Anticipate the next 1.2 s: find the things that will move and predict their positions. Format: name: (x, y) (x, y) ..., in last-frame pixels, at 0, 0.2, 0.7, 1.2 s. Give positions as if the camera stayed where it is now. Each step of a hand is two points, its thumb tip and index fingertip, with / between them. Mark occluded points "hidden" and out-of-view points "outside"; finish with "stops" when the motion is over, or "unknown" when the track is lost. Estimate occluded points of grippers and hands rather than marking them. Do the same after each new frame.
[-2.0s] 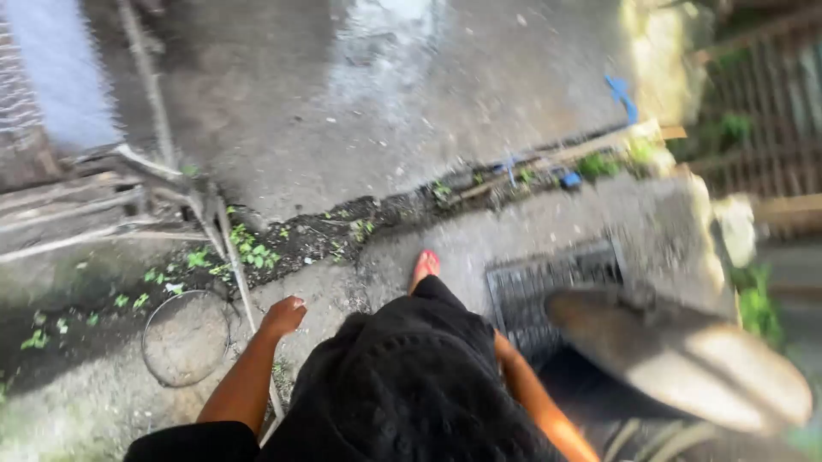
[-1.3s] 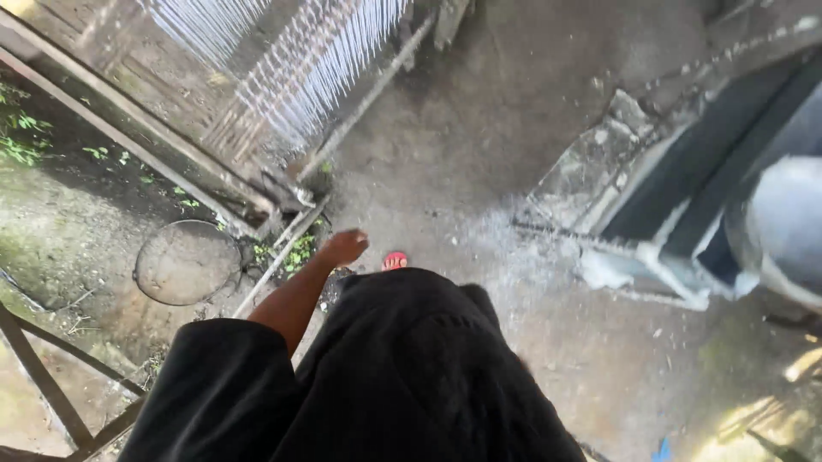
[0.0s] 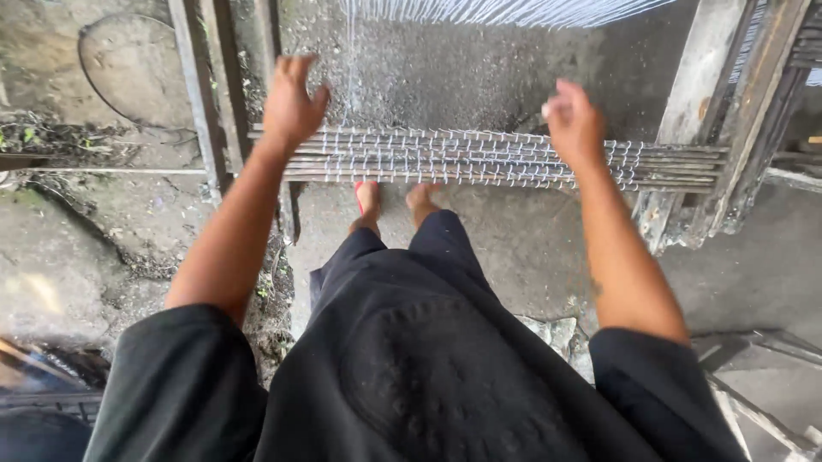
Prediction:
thin wooden rod with white strings: hidden hidden (489, 68) (445, 103)
left hand: (323, 87)/(316, 59) (316, 20)/outside (302, 51)/(308, 35) (297, 101)/(302, 93)
right hand: (548, 108)/(558, 85) (552, 21)/outside (551, 76)/(555, 71) (509, 121)/(516, 100)

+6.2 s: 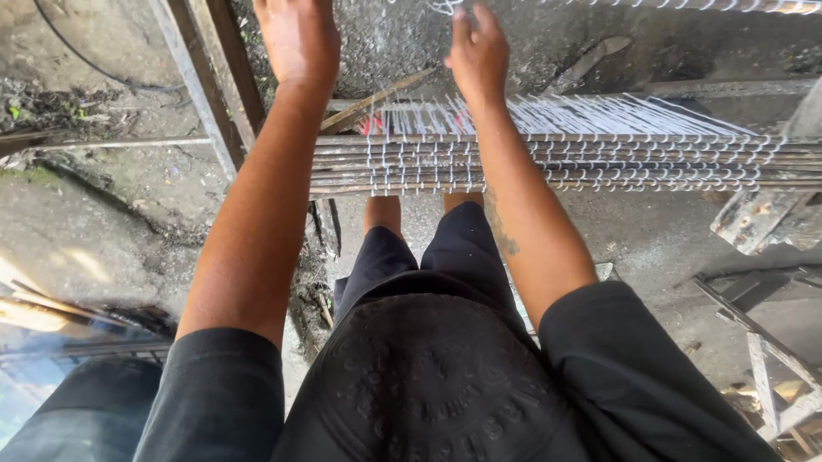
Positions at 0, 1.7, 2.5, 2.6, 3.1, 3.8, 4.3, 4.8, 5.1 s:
thin wooden rod with white strings: (591, 3) hidden hidden hidden (517, 0) (510, 3) outside stops
left hand: (289, 27)/(319, 1) outside outside outside outside outside outside outside (300, 3)/outside
right hand: (468, 9)/outside (529, 14)/(513, 33) outside/(521, 4) (548, 8)/(545, 3) (579, 12)/(559, 28) outside (623, 15)/(606, 24) (596, 10)/(578, 30) (600, 7)/(577, 23)

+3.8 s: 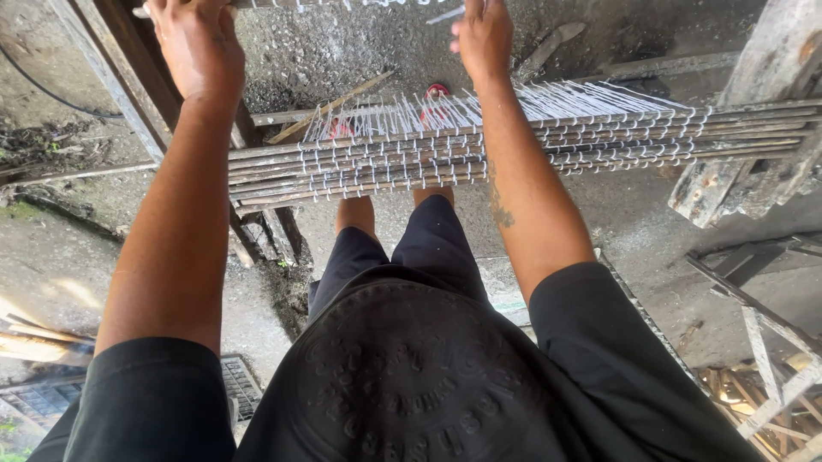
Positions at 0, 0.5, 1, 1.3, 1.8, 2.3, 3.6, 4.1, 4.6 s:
thin wooden rod with white strings: (417, 1) outside outside outside outside outside outside stops
right hand: outside (528, 1)/(513, 12) outside/(495, 21) outside/(495, 14) (565, 4)/(550, 12) outside/(540, 21) (599, 3)/outside (636, 4)/(620, 14) outside

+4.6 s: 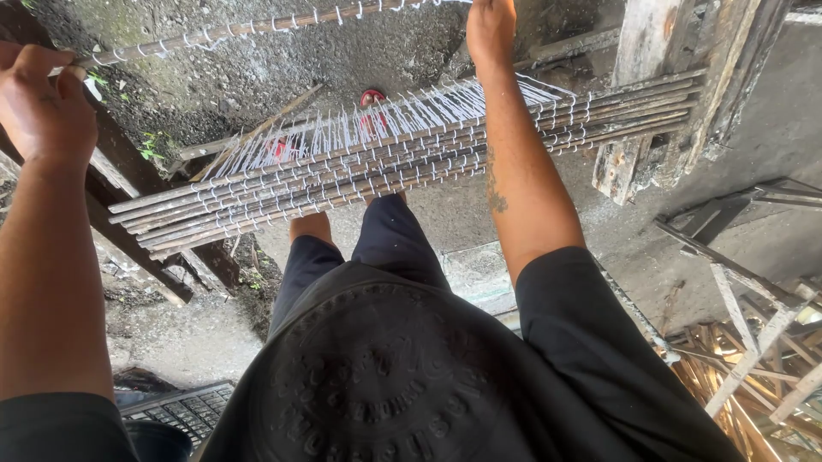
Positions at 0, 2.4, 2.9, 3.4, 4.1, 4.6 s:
thin wooden rod with white strings: (337, 14) (351, 13) (351, 18) (360, 13) (368, 77) (389, 115)
left hand: (66, 69)/(72, 61) (69, 69)/(76, 67) (69, 72)/(79, 64) (76, 81)/(87, 73) (112, 140)/(118, 127) (152, 195)/(140, 173)

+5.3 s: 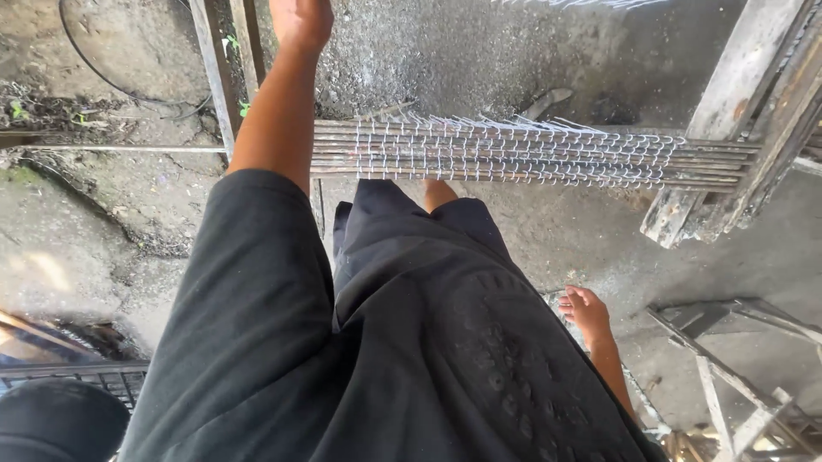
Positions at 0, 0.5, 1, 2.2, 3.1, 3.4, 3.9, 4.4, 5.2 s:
thin wooden rod with white strings: hidden (488, 50) (502, 106) (499, 108) (500, 110) (504, 111) stops
left hand: (269, 22)/(264, 7) (327, 39)/(331, 37) (336, 94)/(339, 88) (350, 142)/(375, 93) (337, 141)/(362, 97) (346, 140)/(369, 100) (333, 139)/(349, 96) (321, 139)/(333, 94) (315, 143)/(334, 93)
right hand: (571, 288)/(567, 287) (572, 279)/(566, 274) (537, 263)/(532, 257) (390, 129)/(386, 89) (417, 115)/(424, 100) (421, 115)/(426, 107) (427, 117)/(427, 96) (432, 115)/(435, 95) (473, 123)/(484, 103)

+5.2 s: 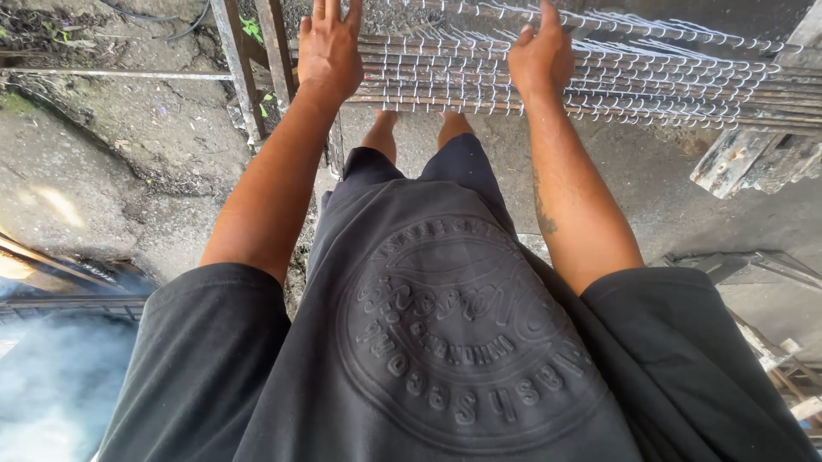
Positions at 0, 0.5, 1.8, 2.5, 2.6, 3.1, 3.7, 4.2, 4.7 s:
right hand: (525, 32)/(543, 4) (506, 36)/(501, 0) (550, 39)/(553, 5) (535, 44)/(534, 6) (543, 42)/(546, 6) (535, 26)/(533, 31) (529, 25)/(530, 27) (569, 50)/(587, 20) (582, 55)/(586, 20)

